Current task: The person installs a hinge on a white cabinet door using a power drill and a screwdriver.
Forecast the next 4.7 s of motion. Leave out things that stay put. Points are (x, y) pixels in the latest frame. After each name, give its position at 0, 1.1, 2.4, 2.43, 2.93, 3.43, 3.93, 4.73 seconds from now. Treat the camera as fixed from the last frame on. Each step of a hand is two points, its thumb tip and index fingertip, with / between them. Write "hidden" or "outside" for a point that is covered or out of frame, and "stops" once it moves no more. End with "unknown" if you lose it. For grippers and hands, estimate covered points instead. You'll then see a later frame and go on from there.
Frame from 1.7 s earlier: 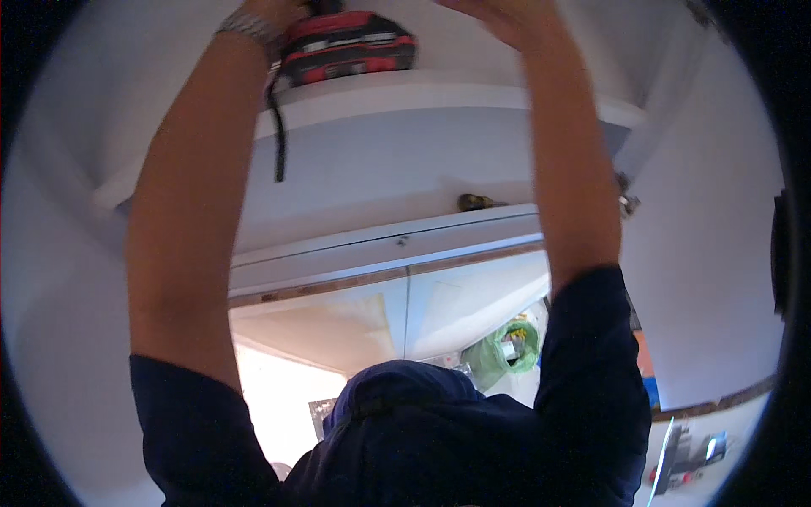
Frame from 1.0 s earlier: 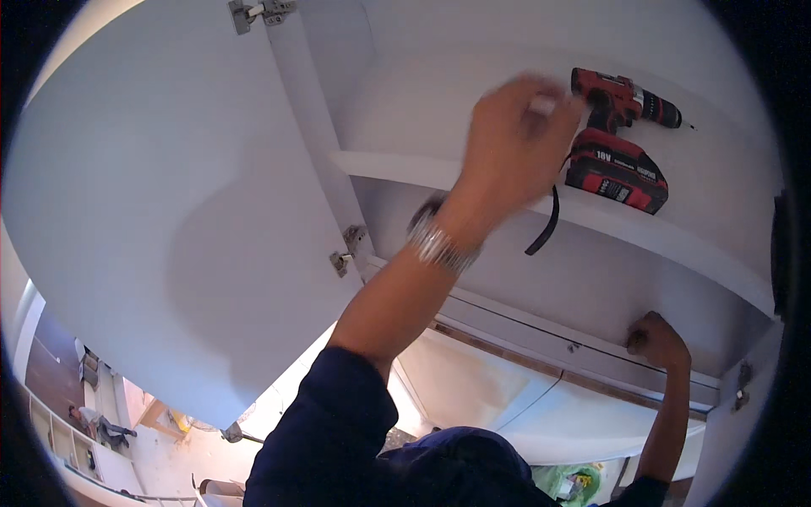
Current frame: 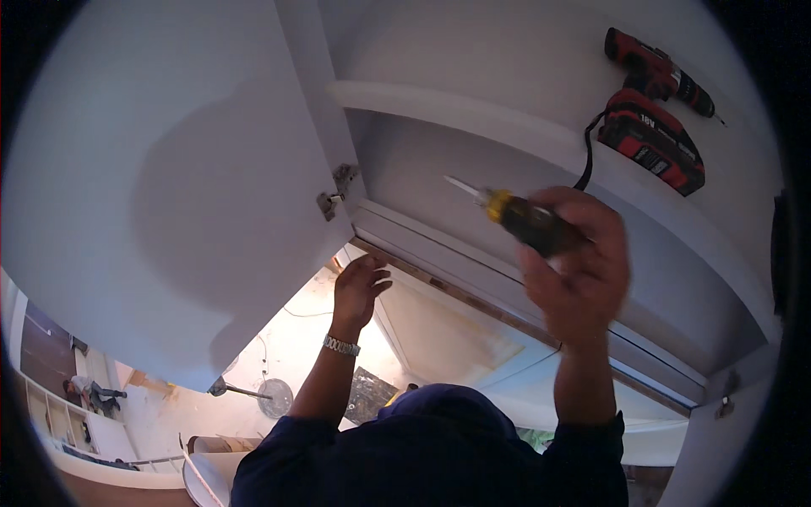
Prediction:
yellow and black screwdriver: (522, 219) (365, 188) (357, 176) (361, 172) (366, 180) (353, 175) (362, 184) (371, 183)
left hand: (367, 258)/(375, 253) (318, 237)/(332, 234) (322, 240)/(337, 234) (324, 238)/(340, 232) (322, 242)/(336, 236) (324, 244)/(333, 239) (331, 243)/(332, 239) (333, 241)/(333, 240)
right hand: (514, 254)/(552, 198) (363, 192)/(364, 190) (359, 181)/(358, 185) (362, 184)/(363, 186) (364, 187)/(363, 183) (351, 176)/(352, 174) (349, 170)/(356, 181) (358, 166)/(363, 174)

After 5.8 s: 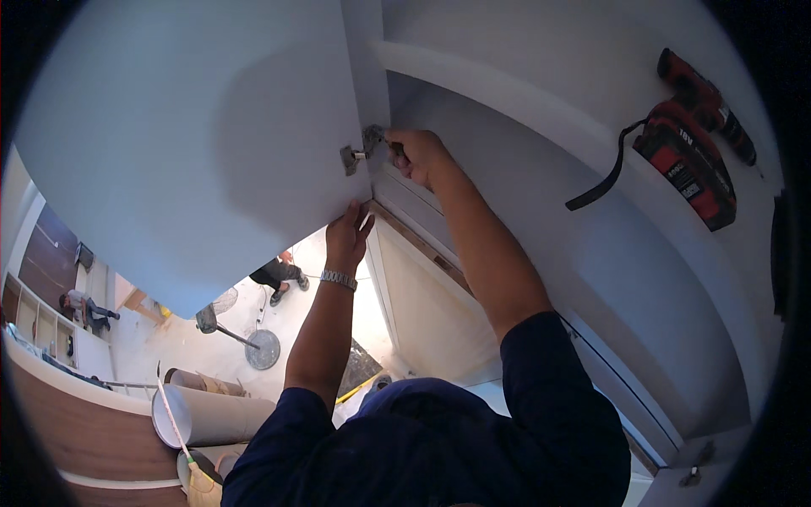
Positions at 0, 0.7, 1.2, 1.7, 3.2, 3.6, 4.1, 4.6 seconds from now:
yellow and black screwdriver: (395, 147) (397, 131) outside outside outside outside outside outside
left hand: (354, 200)/(353, 196) (357, 202)/(357, 196) (378, 195)/(370, 189) (394, 194)/(351, 202) (398, 193)/(355, 198) (398, 195)/(357, 194) (398, 190)/(353, 189) (392, 195)/(353, 195)
right hand: (386, 131)/(383, 142) (394, 151)/(395, 135) outside outside outside outside outside outside

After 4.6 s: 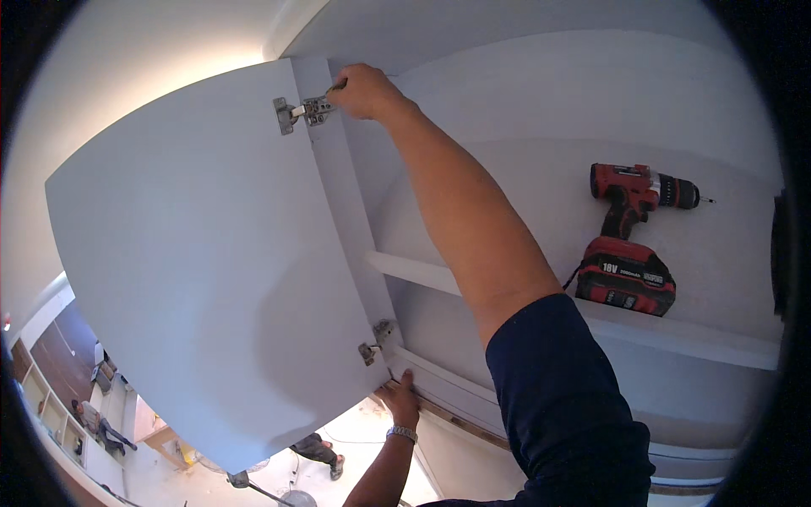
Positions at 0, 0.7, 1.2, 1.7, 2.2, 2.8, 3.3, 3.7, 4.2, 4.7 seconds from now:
right hand: (329, 97)/(341, 88) (337, 86)/(348, 90) (331, 92)/(338, 89) (350, 98)/(340, 85) (318, 102)/(331, 92) (328, 99)/(337, 92) (326, 97)/(336, 90) (323, 98)/(331, 90) (326, 97)/(336, 90) (317, 108)/(325, 95)

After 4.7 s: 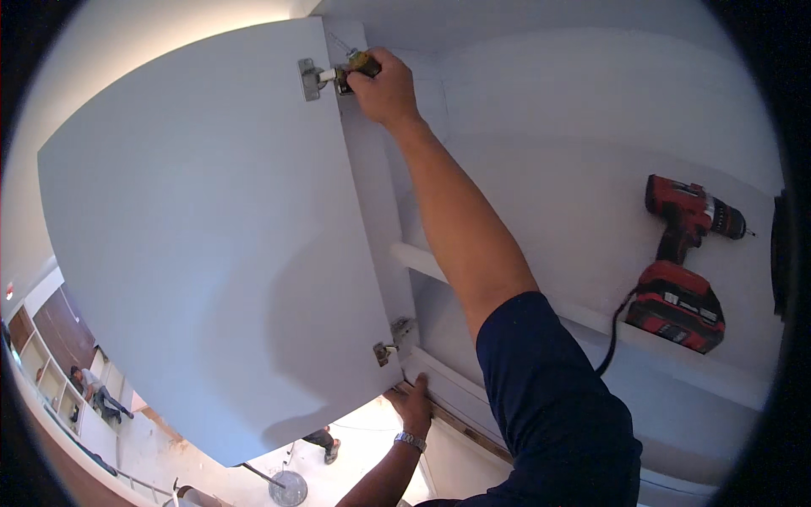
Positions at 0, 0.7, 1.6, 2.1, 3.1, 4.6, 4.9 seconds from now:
yellow and black screwdriver: (362, 62) (373, 51) (427, 229) (436, 307) (433, 312) (418, 298) (418, 303)
right hand: (349, 73)/(359, 59) (359, 59)/(364, 50) (414, 200)/(416, 219) (414, 305)/(417, 312) (412, 306)/(410, 309) (406, 304)/(415, 289) (411, 311)/(417, 297)

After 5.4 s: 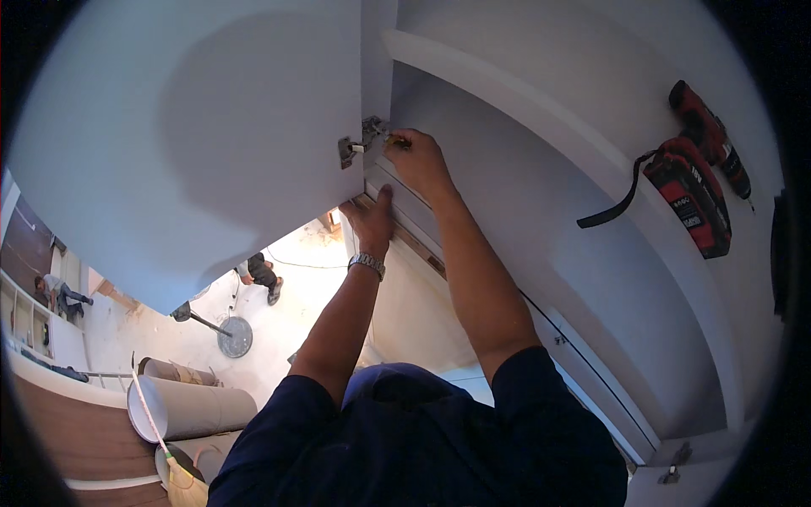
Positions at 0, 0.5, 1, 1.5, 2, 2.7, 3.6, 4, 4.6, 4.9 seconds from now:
yellow and black screwdriver: (398, 142) (397, 143) (400, 131) (387, 133) (392, 123) (385, 128) (393, 165) (367, 159) (379, 159) (380, 158)
left hand: (389, 185)/(341, 185) (389, 187)/(342, 185) (388, 186)/(339, 183) (376, 190)/(342, 191) (368, 153)/(379, 164) (360, 138)/(376, 151) (367, 142)/(375, 152) (353, 140)/(362, 148) (353, 140)/(362, 154) (357, 141)/(366, 154)
right hand: (386, 145)/(395, 132) (388, 142)/(394, 129) (393, 144)/(390, 127) (384, 138)/(385, 128) (380, 144)/(384, 134) (374, 137)/(385, 130) (388, 151)/(390, 161) (361, 152)/(365, 157) (373, 146)/(374, 151) (373, 145)/(375, 151)

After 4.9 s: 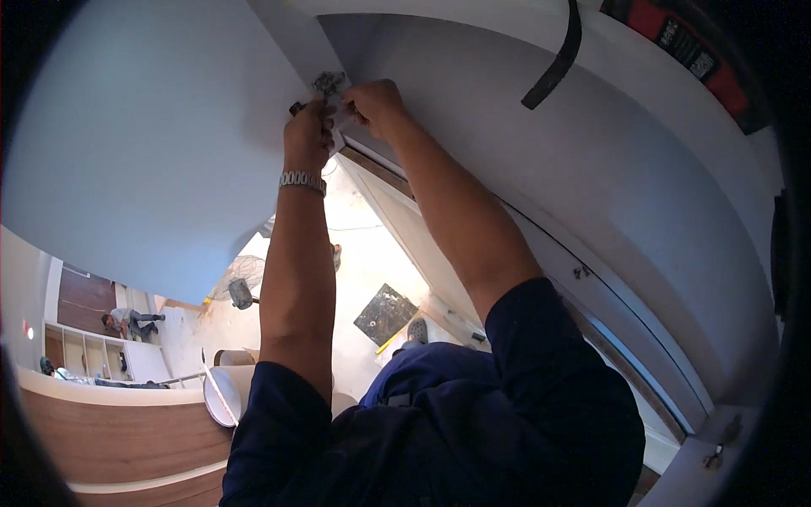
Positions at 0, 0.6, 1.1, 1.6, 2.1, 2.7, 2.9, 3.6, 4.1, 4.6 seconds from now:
yellow and black screwdriver: (354, 105) (334, 109) hidden hidden hidden hidden hidden hidden hidden hidden
left hand: (321, 97)/(334, 107) (302, 107)/(314, 113) (327, 110)/(334, 103) (337, 83)/(340, 93) (349, 82)/(360, 88) (358, 80)/(371, 81) (365, 83)/(378, 83) (367, 81)/(381, 89) (357, 83)/(365, 83) (345, 84)/(362, 87)
right hand: (342, 96)/(346, 101) (326, 92)/(322, 93) (339, 106)/(344, 96) (343, 84)/(342, 82) (353, 79)/(357, 78) (382, 92)/(376, 74) (387, 87)/(382, 73) (389, 79)/(391, 75) (384, 80)/(387, 73) (375, 83)/(373, 71)

